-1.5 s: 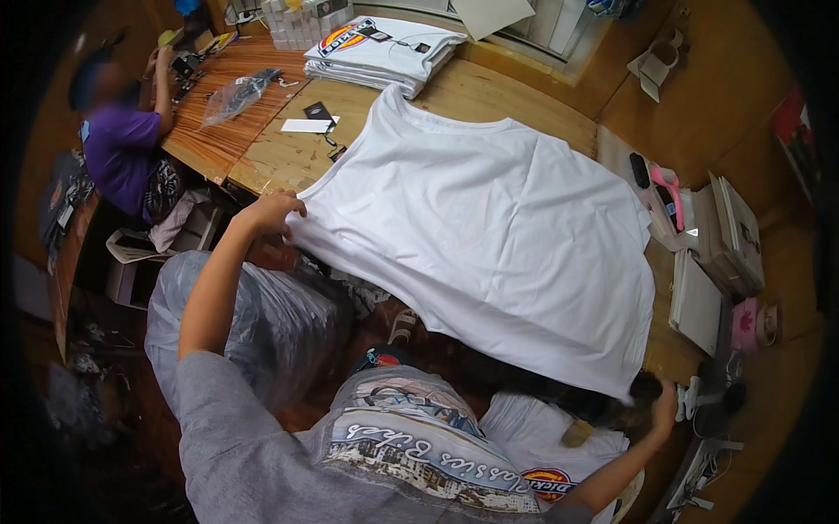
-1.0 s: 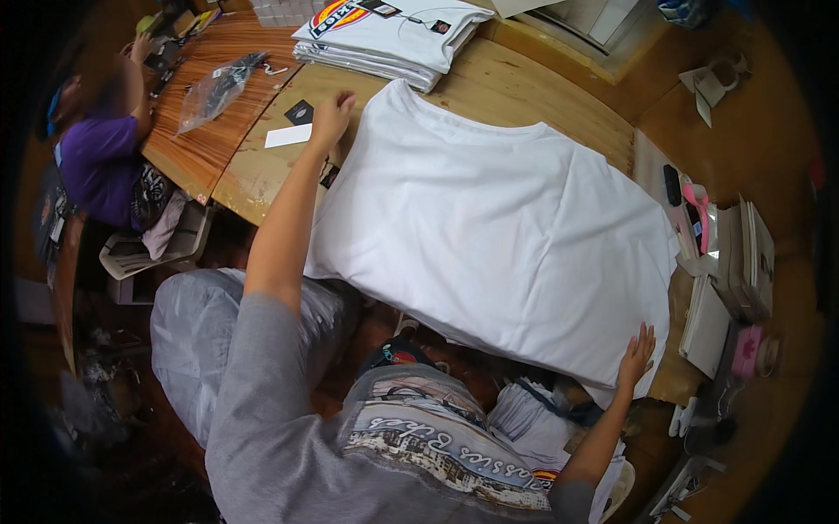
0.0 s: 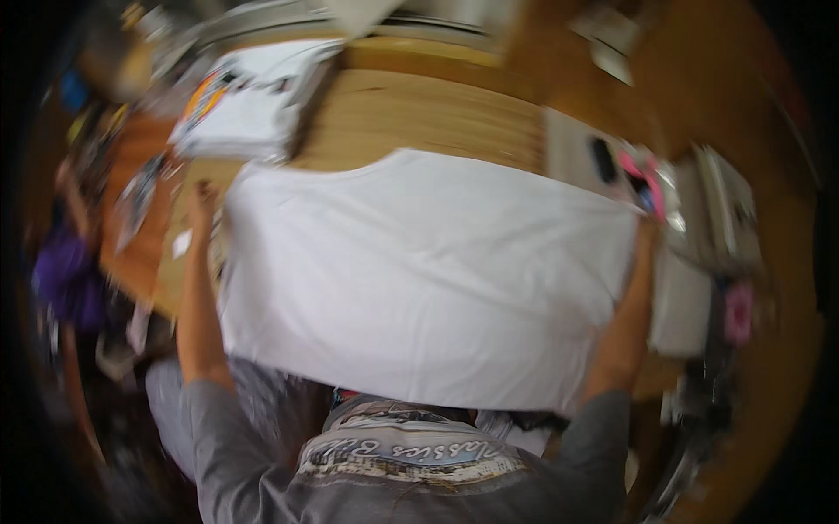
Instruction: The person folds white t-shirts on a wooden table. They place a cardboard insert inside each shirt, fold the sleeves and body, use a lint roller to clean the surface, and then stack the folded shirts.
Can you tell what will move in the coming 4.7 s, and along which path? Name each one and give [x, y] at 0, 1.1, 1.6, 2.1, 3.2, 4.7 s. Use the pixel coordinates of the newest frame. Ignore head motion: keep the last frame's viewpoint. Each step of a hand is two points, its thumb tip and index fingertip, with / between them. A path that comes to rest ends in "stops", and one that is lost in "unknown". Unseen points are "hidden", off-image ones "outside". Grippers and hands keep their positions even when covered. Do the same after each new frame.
white sleeveless shirt: [419, 275] [419, 275] [409, 281] [402, 282] [394, 281] [382, 280]
small white thread snips: hidden [292, 174] [291, 176] [291, 188] [292, 191] [280, 203]
left hand: [219, 187]/[211, 178] [250, 167]/[253, 170] [255, 198]/[255, 194] [255, 202]/[255, 197] [254, 197]/[253, 195] [251, 195]/[253, 195]
right hand: [630, 224]/[634, 227] [276, 181]/[287, 175] [274, 182]/[285, 183] [277, 194]/[286, 196] [279, 196]/[288, 198] [270, 209]/[280, 200]

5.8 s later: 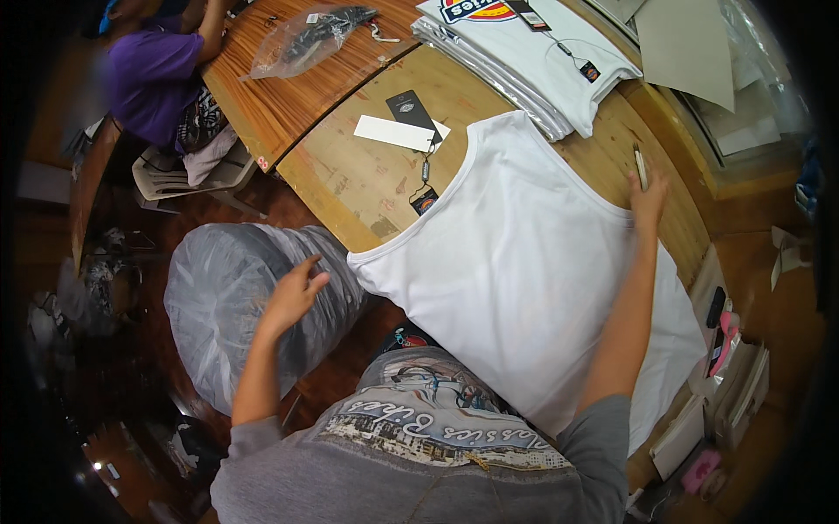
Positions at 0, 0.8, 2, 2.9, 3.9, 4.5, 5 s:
white sleeveless shirt: [524, 282] [554, 293] [578, 316] [587, 314] [599, 326] [599, 345] [630, 292]
left hand: [324, 278]/[318, 262] [502, 114]/[492, 98] [624, 201]/[619, 185] [567, 173]/[582, 163] [471, 149]/[469, 119] [410, 206]/[408, 173] [405, 205]/[408, 176]
right hand: [631, 179]/[647, 166] [660, 377]/[671, 373] [702, 333]/[696, 341] [703, 337]/[709, 334] [653, 415]/[659, 416] [615, 457]/[630, 454] [731, 407]/[731, 411]

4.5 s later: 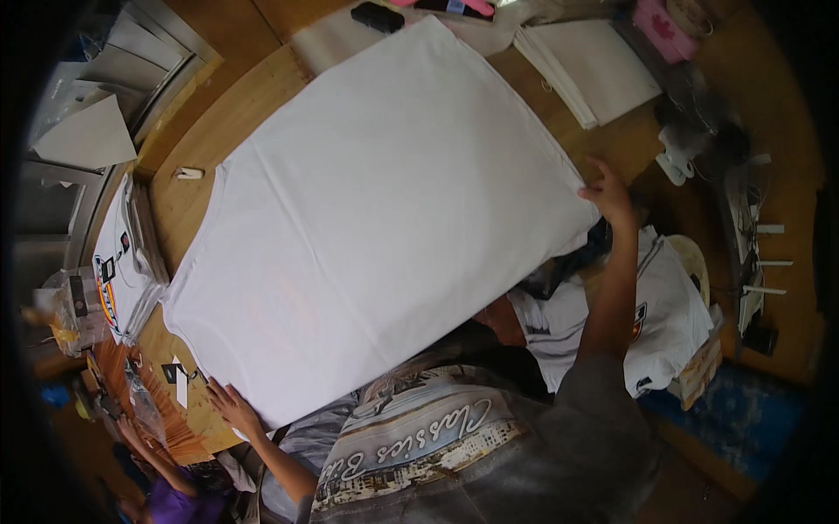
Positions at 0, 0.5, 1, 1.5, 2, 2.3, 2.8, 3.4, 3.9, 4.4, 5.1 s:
white sleeveless shirt: [374, 223] [254, 239] [254, 239] [254, 239] [254, 239] [254, 239] [254, 239] [254, 239] [254, 239] [308, 222] [330, 292]
brown cardboard insert: hidden outside outside [238, 345] [245, 356] [241, 359] [236, 369] [236, 364] [233, 363] [236, 347] [245, 358]
left hand: [228, 386]/[209, 380] [228, 389]/[211, 381] [236, 379]/[214, 372] [286, 308]/[268, 274] [245, 384]/[221, 373] [245, 371]/[220, 368] [272, 350]/[246, 340] [270, 353]/[245, 342] [269, 350]/[242, 339] [277, 301]/[239, 295] [283, 308]/[288, 292]
right hand: [581, 186]/[587, 159] outside outside [338, 313]/[306, 297] [314, 248]/[299, 215] [299, 266]/[290, 237] [297, 266]/[287, 238] [309, 273]/[290, 246] [307, 269]/[289, 243] [235, 151]/[230, 149] [349, 167]/[337, 164]

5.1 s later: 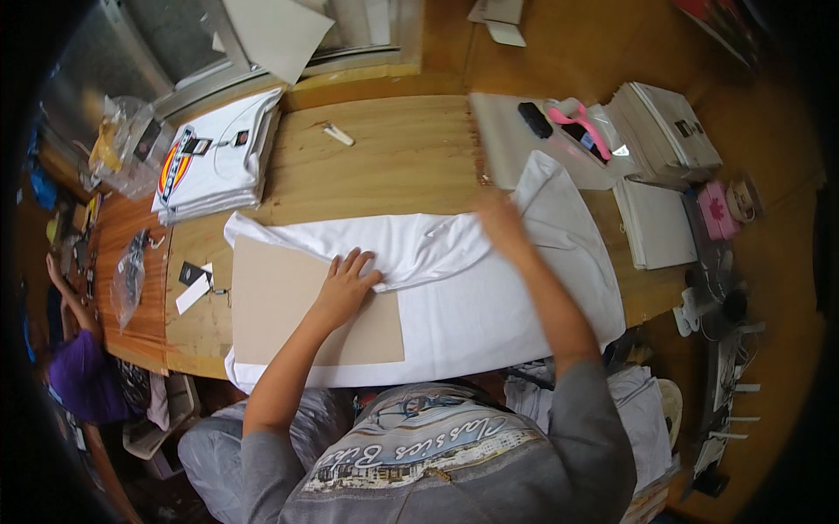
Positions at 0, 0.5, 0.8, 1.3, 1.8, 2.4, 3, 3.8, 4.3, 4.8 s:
white sleeveless shirt: [426, 295] [434, 291] [436, 283] [446, 289] [443, 285] [443, 289] [438, 288] [444, 290] [443, 289] [410, 286]
left hand: [361, 290]/[373, 280] [365, 298]/[370, 284] [367, 295]/[373, 283] [367, 300]/[374, 290] [375, 303]/[377, 296] [377, 307]/[380, 301] [382, 307]/[384, 300] [379, 306]/[381, 299] [380, 305]/[383, 299] [355, 294]/[355, 278]
right hand: [471, 217]/[462, 209] [617, 240]/[622, 229] [452, 326]/[451, 309] [591, 236]/[602, 225] [590, 237]/[596, 213] [581, 243]/[592, 225] [592, 204]/[599, 204] [605, 259]/[612, 250] [566, 236]/[583, 214] [395, 317]/[384, 281]

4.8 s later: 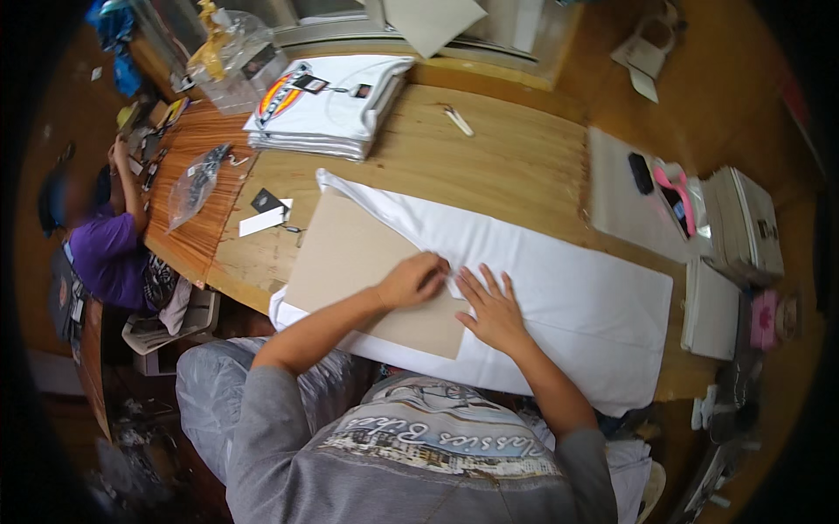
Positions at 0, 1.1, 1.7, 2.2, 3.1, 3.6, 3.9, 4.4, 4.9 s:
white sleeveless shirt: [478, 288] [504, 306] [513, 325] [507, 291] [508, 292] [487, 285] [472, 284] [456, 284] [464, 280]
left hand: [432, 278]/[438, 263] [296, 335]/[293, 326] [375, 371]/[384, 355] [437, 292]/[434, 267] [458, 268]/[454, 257] [458, 261]/[453, 250] [448, 283]/[451, 254] [290, 323]/[296, 311] [295, 301]/[270, 300]
right hand: [462, 313]/[465, 276] [629, 420]/[640, 410] [651, 415]/[662, 403] [658, 340]/[668, 334] [651, 375]/[663, 353] [639, 305]/[653, 292] [449, 314]/[449, 283] unknown

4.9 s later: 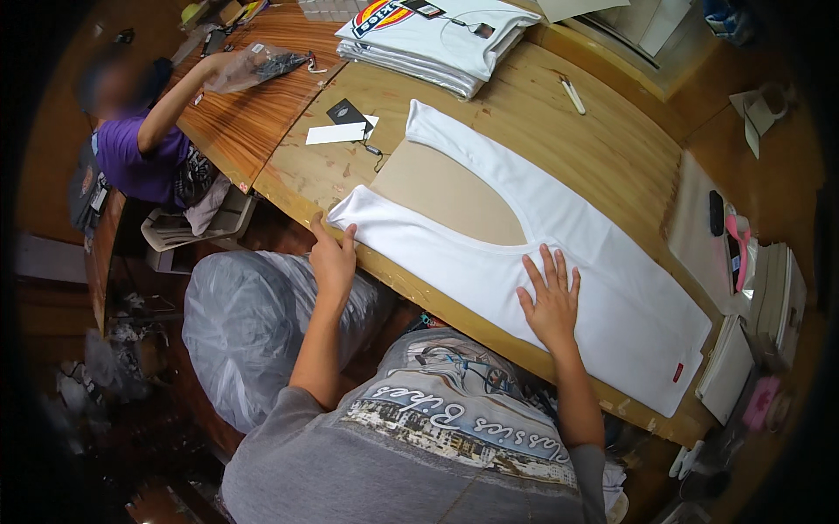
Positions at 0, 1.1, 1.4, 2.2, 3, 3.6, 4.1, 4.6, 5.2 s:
white sleeveless shirt: [531, 255] [536, 243] [532, 253] [557, 273] [560, 270] [544, 259] [546, 271] [533, 255] [575, 264]
left hand: [354, 226]/[323, 218] [337, 196]/[319, 188] [434, 143]/[431, 117] [588, 346]/[612, 317] [646, 329]/[658, 304] [650, 372]/[667, 342] [634, 401]/[654, 369] [635, 389]/[637, 381] [540, 319]/[536, 290]

